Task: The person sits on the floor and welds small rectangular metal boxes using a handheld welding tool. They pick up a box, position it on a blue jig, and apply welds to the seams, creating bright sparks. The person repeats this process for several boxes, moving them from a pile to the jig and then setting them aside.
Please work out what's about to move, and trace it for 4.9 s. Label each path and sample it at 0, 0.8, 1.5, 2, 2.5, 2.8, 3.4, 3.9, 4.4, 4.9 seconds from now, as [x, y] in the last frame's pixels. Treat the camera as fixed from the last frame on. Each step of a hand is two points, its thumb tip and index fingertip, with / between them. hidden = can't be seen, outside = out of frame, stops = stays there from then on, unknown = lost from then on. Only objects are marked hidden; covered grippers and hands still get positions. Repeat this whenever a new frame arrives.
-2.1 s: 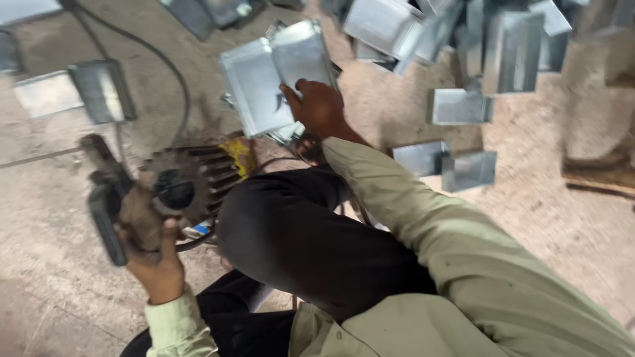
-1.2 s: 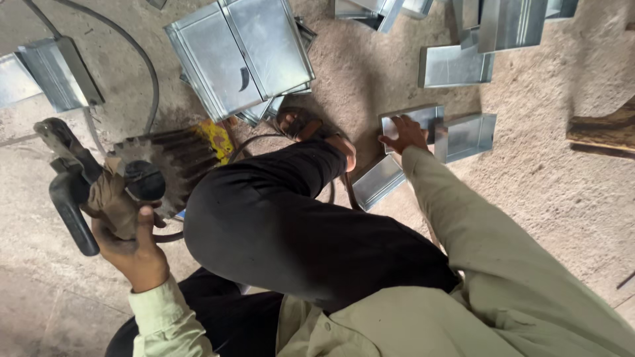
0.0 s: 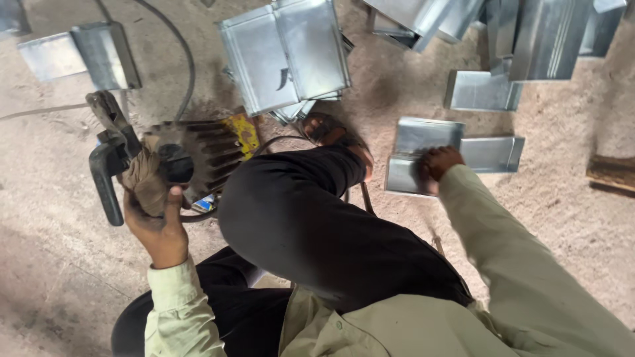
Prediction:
welding electrode holder: [129, 159] [129, 157] [154, 136] [158, 136] [161, 139] [161, 141] [162, 143] [185, 129] [143, 152] [148, 144]
shallow sheet-metal box: [430, 137] [326, 23] outside outside outside outside outside outside hidden hidden
shallow sheet-metal box: [412, 175] [277, 71] [318, 45] [318, 45] [318, 45] [318, 45] [318, 45] [318, 45] hidden hidden
shallow sheet-metal box: [491, 155] [491, 155] [514, 144] [514, 120] [463, 106] [425, 136] [427, 138] [397, 61] [295, 28] [295, 28]
shallow sheet-metal box: [483, 91] [483, 91] [483, 91] [483, 91] [518, 61] [473, 83] [474, 121] [482, 45] outside outside
left hand: [178, 188]/[149, 174] [178, 185]/[137, 175] [197, 167]/[173, 155] [202, 169]/[176, 157] [204, 173]/[173, 158] [204, 172]/[173, 158] [208, 179]/[181, 163] [228, 160]/[199, 143] [201, 178]/[172, 167] [202, 171]/[177, 161]
right hand: [423, 164]/[422, 161] [304, 66]/[303, 65] [476, 115]/[497, 107] [459, 89]/[479, 83] [467, 105]/[483, 96] [428, 116]/[435, 96] [441, 145]/[447, 138] [426, 71]/[430, 44] [339, 41]/[349, 17] [521, 32]/[554, 15]

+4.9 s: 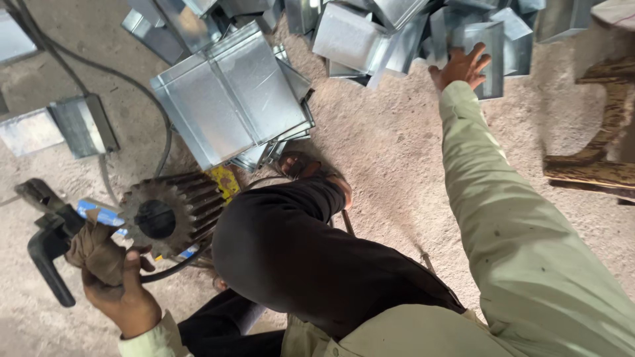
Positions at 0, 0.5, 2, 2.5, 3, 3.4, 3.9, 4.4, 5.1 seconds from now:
welding electrode holder: [74, 236] [74, 233] [87, 227] [110, 230] [137, 240] [154, 197] [184, 198] [207, 183] [184, 213]
shallow sheet-metal box: [480, 60] [429, 109] [407, 129] [281, 64] [179, 122] [128, 265] stops
shallow sheet-metal box: hidden [390, 79] [371, 140] [244, 84] [189, 135] [164, 163] [124, 208] [162, 171] [138, 263]
left hand: [134, 251]/[109, 245] [133, 249]/[109, 245] [150, 244]/[120, 234] [164, 245]/[126, 235] [183, 250]/[143, 243] [202, 222]/[141, 212] [182, 232]/[143, 215] [194, 193]/[193, 184] [173, 238]/[132, 220]
right hand: [434, 69]/[457, 53] [401, 114]/[406, 112] [388, 137]/[392, 132] [289, 66]/[287, 63] [195, 116]/[209, 92] [172, 237]/[163, 199] [186, 203]/[182, 193] [219, 186]/[192, 182] [188, 242]/[177, 183]

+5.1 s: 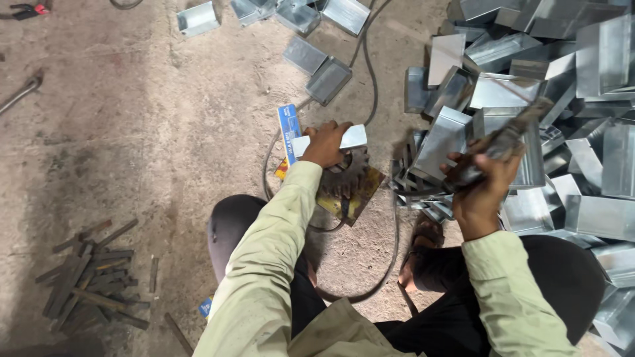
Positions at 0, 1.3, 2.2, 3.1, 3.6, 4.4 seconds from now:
welding electrode holder: [493, 149] [438, 192] [440, 191] [438, 188] [475, 182] [480, 183]
shallow sheet-metal box: [330, 141] [327, 128] stops
left hand: [350, 155]/[354, 122] [286, 88]/[279, 69] [294, 83]/[289, 66] [293, 83]/[289, 67] [294, 84]/[291, 70] [297, 85]/[292, 71]
right hand: [482, 161]/[503, 136] [414, 205]/[442, 171] [416, 201]/[451, 168] [413, 200]/[444, 167] [467, 180]/[487, 168] [479, 172]/[483, 169]

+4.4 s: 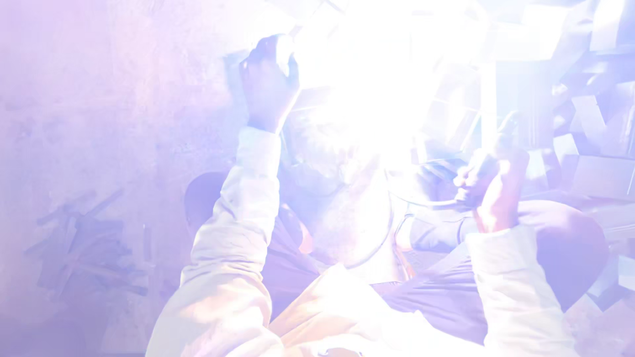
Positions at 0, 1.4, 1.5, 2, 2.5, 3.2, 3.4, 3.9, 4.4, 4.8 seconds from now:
welding electrode holder: [491, 161] [437, 174] [438, 174] [444, 175] [452, 171] [452, 175] [444, 180] [433, 180] [438, 181] [466, 178]
shallow sheet-metal box: [327, 104] [327, 104] [327, 104] [327, 104] [327, 104] [318, 82] [313, 86] [316, 85] [319, 81] [319, 87]
left hand: [294, 55]/[288, 38] [294, 51]/[289, 33] [294, 52]/[286, 32] [289, 46]/[281, 29] [318, 73]/[307, 42] [317, 83]/[312, 81] [312, 85]/[311, 90] [315, 84]/[316, 91] [317, 86]/[315, 87] [320, 84]/[323, 89]
right hand: [491, 150]/[494, 145] [418, 183]/[447, 154] [420, 177]/[442, 156] [419, 184]/[457, 152] [423, 183]/[471, 150] [424, 186]/[470, 154] [419, 194]/[461, 160] [412, 196]/[448, 160] [415, 195]/[452, 160] [435, 189]/[487, 161]

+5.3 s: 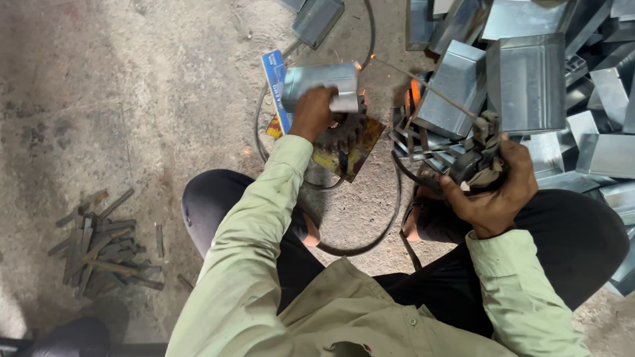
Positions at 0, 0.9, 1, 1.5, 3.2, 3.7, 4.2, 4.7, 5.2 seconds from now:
welding electrode holder: [480, 159] [435, 145] [433, 145] [432, 144] [384, 147] [411, 134] [500, 107] [559, 92] [616, 80]
shallow sheet-metal box: [320, 87] [316, 92] [316, 92] [316, 92] [316, 92] [316, 92] [341, 79] [352, 89] hidden
left hand: [331, 102]/[335, 94] [298, 46]/[305, 23] [279, 39]/[286, 19] [249, 40]/[257, 26] [202, 47]/[198, 43] [217, 49]/[207, 42] [336, 97]/[336, 55] [356, 119]/[356, 102] outside
right hand: [443, 174]/[500, 143] [412, 166]/[450, 128] [411, 165]/[448, 125] [411, 163]/[442, 126] [368, 166]/[390, 123] [389, 153]/[427, 114] [454, 128]/[518, 98] [511, 114]/[583, 88] [572, 93]/outside

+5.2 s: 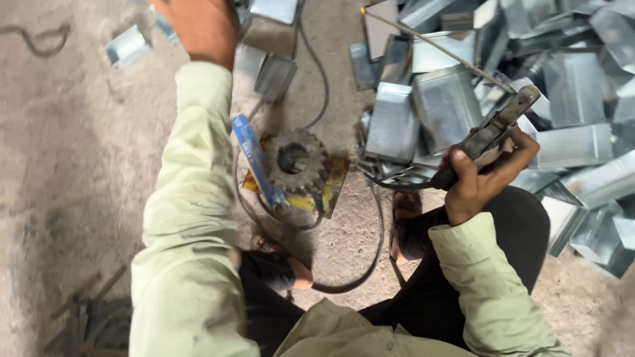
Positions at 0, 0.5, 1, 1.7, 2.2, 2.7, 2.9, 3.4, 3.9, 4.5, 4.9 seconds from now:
welding electrode holder: [488, 137] [512, 144] [474, 146] [384, 189] [373, 181] [372, 177] [374, 177] [374, 176] [381, 168] [353, 184] [314, 191]
shallow sheet-metal box: [449, 107] [443, 106] [297, 142] [272, 150] [275, 146] [272, 144] [273, 142] [272, 141] [272, 143] [279, 143] [278, 145]
left hand: [230, 17]/[228, 10] [422, 117]/[409, 114] [281, 137]/[275, 123] [279, 164]/[275, 144] [292, 175]/[285, 164] [293, 172]/[288, 165] [292, 175]/[284, 170] [303, 173]/[302, 165] [293, 176]/[295, 155] [303, 172]/[299, 155] [303, 184]/[293, 173]
right hand: [458, 152]/[504, 133] [511, 149]/[525, 139] [459, 151]/[487, 136] [368, 209]/[394, 171] [363, 202]/[382, 164] [361, 198]/[379, 160] [363, 198]/[381, 160] [362, 196]/[374, 159] [365, 192]/[389, 153] [342, 208]/[361, 163] [310, 213]/[314, 175]

